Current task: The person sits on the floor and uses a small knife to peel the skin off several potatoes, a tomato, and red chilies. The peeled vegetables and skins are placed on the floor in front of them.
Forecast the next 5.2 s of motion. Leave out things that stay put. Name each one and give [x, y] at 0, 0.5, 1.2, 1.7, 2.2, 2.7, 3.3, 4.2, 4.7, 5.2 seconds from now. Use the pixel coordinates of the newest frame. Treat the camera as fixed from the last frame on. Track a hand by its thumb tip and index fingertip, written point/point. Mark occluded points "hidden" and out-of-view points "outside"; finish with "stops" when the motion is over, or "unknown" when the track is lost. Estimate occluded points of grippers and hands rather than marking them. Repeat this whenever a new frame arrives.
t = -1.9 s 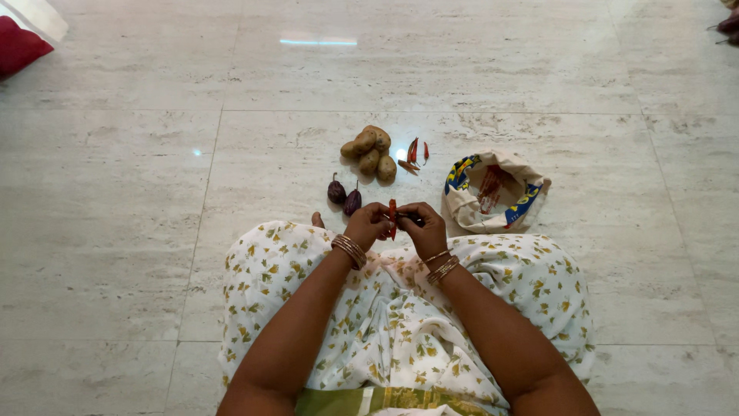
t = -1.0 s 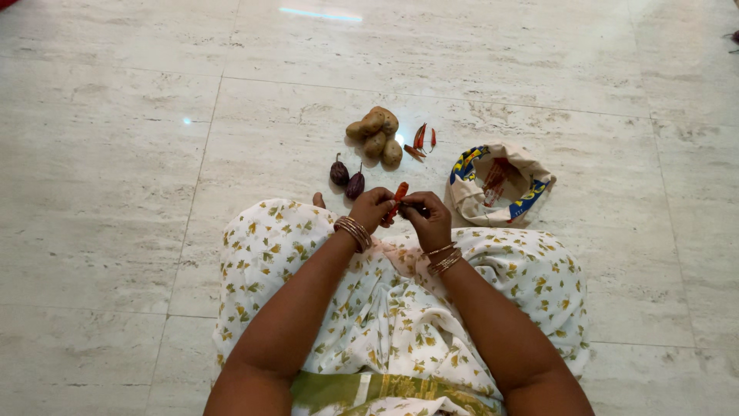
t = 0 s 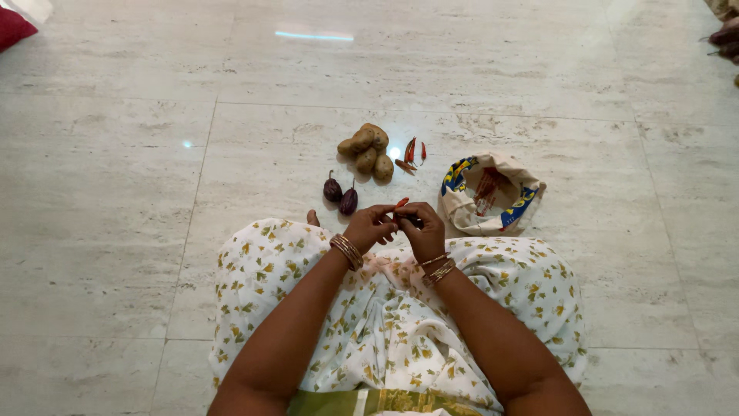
large red chili: [397, 208] [392, 213] [391, 221] [391, 228] [423, 163] stops
orange-brown chili: hidden hidden hidden hidden hidden hidden hidden hidden [408, 217] [394, 207]
small dark knife: [412, 220] [413, 217] hidden hidden hidden [426, 200] [435, 201] [452, 203] [421, 202] [398, 219]
left hand: [395, 226]/[397, 210] [388, 224]/[395, 210] [393, 226]/[388, 225] [390, 209]/[390, 214] [401, 216]/[398, 212] [405, 225]/[401, 220] [411, 227]/[406, 223] [413, 222]/[405, 219] [398, 224]/[399, 221] [383, 217]/[389, 214]
right hand: [401, 218]/[399, 211] [405, 216]/[404, 211] [403, 226]/[396, 219] [393, 238]/[392, 230] [422, 182]/[425, 184] [425, 203]/[420, 195] [484, 190]/[491, 192] [444, 210]/[447, 206] [411, 218]/[417, 208] [396, 231]/[392, 224]

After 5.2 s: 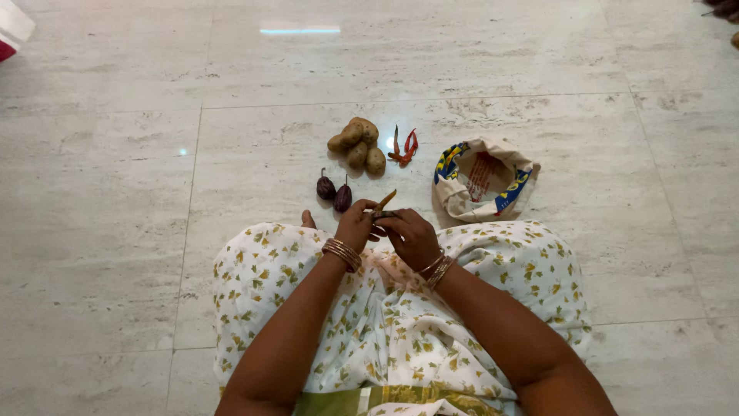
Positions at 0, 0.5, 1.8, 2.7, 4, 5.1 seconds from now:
small dark knife: [386, 215] [388, 215] [416, 192] [390, 214] [386, 221] [396, 208]
right hand: [385, 227]/[380, 221] [387, 222]/[386, 204] [418, 198]/[417, 183] [392, 219]/[385, 205] [387, 222]/[380, 212] [396, 211]/[391, 198]

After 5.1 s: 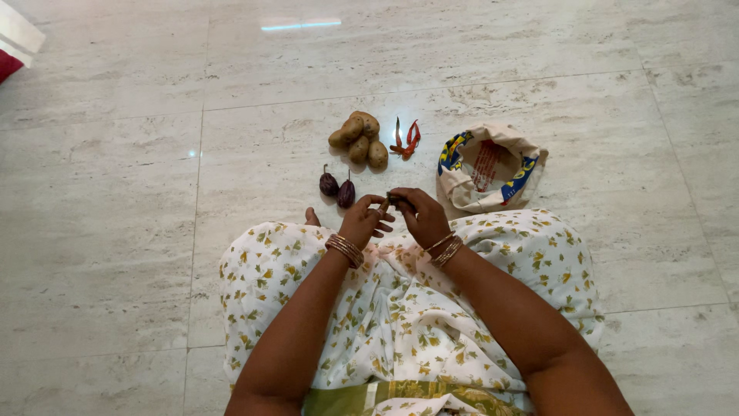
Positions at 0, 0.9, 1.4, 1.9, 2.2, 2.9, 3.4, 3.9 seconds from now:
small dark knife: [398, 200] [396, 205] [392, 212] [385, 215] [399, 205] [395, 214] [415, 192] hidden
right hand: [399, 203]/[394, 191] [395, 207]/[390, 195] [394, 216]/[386, 204] [392, 219]/[384, 206] [398, 209]/[393, 197] [390, 218]/[382, 208] [409, 200]/[406, 185] [392, 220]/[392, 214]

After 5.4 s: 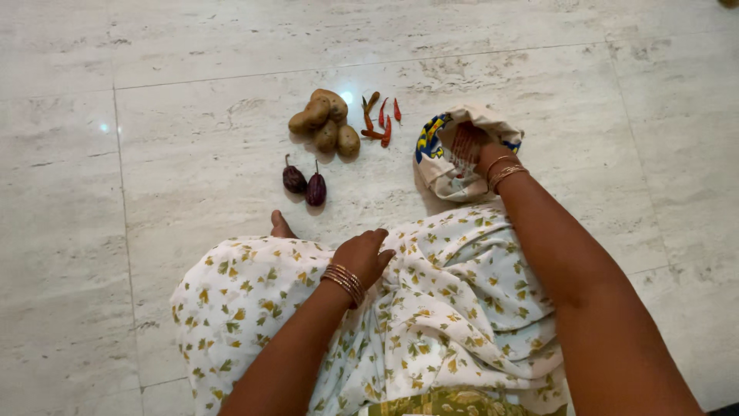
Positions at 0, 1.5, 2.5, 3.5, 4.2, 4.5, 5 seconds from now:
small dark knife: hidden hidden [391, 218] [386, 225] [370, 233] [381, 224] [380, 220]
red tomato: hidden [466, 127] [350, 228] [365, 231] [345, 224] [360, 229] [357, 225]
left hand: [392, 252]/[384, 235] [393, 244]/[385, 227] [353, 238]/[339, 208] [356, 229]/[358, 213] [345, 219]/[342, 202] [357, 223]/[348, 214] [357, 225]/[352, 210]
right hand: [475, 165]/[475, 161] [449, 131]/[468, 119] [393, 233]/[382, 228] [395, 232]/[381, 230] [382, 240]/[369, 238] [388, 229]/[375, 224] [389, 227]/[374, 220]

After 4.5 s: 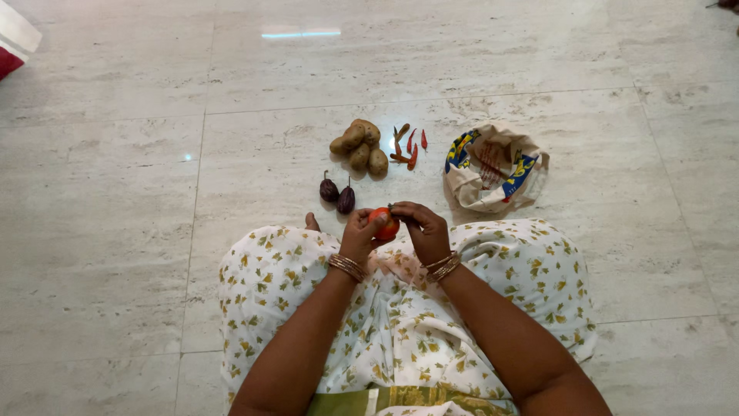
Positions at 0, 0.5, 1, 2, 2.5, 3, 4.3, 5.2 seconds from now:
red tomato: [383, 223] [382, 221] [382, 223] [367, 220] [367, 219] [373, 220] [367, 218] [373, 221]

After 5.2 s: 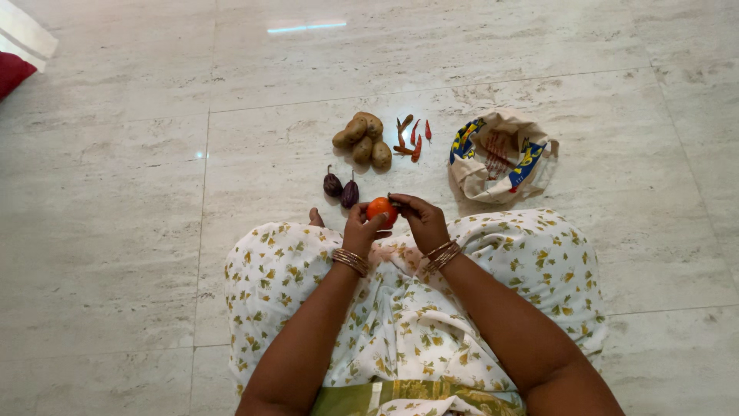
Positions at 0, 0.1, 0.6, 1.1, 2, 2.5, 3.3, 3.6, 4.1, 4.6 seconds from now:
small dark knife: [398, 203] [397, 209] [397, 205] [398, 207] [392, 211] [391, 210] stops
red tomato: [381, 213] [374, 210] [375, 212] [376, 214] [374, 221] [376, 223] [366, 219] stops
left hand: [382, 212]/[374, 206] [376, 210]/[367, 202] [371, 220]/[372, 196] [372, 221]/[370, 198] [374, 208]/[372, 205] [370, 206]/[373, 205] [359, 200]/[364, 206] [357, 200]/[362, 199] [356, 198]/[355, 199] [370, 203]/[363, 202]
right hand: [404, 211]/[392, 196] [401, 214]/[390, 198] [397, 212]/[387, 196] [398, 213]/[387, 197] [392, 215]/[382, 203] stops

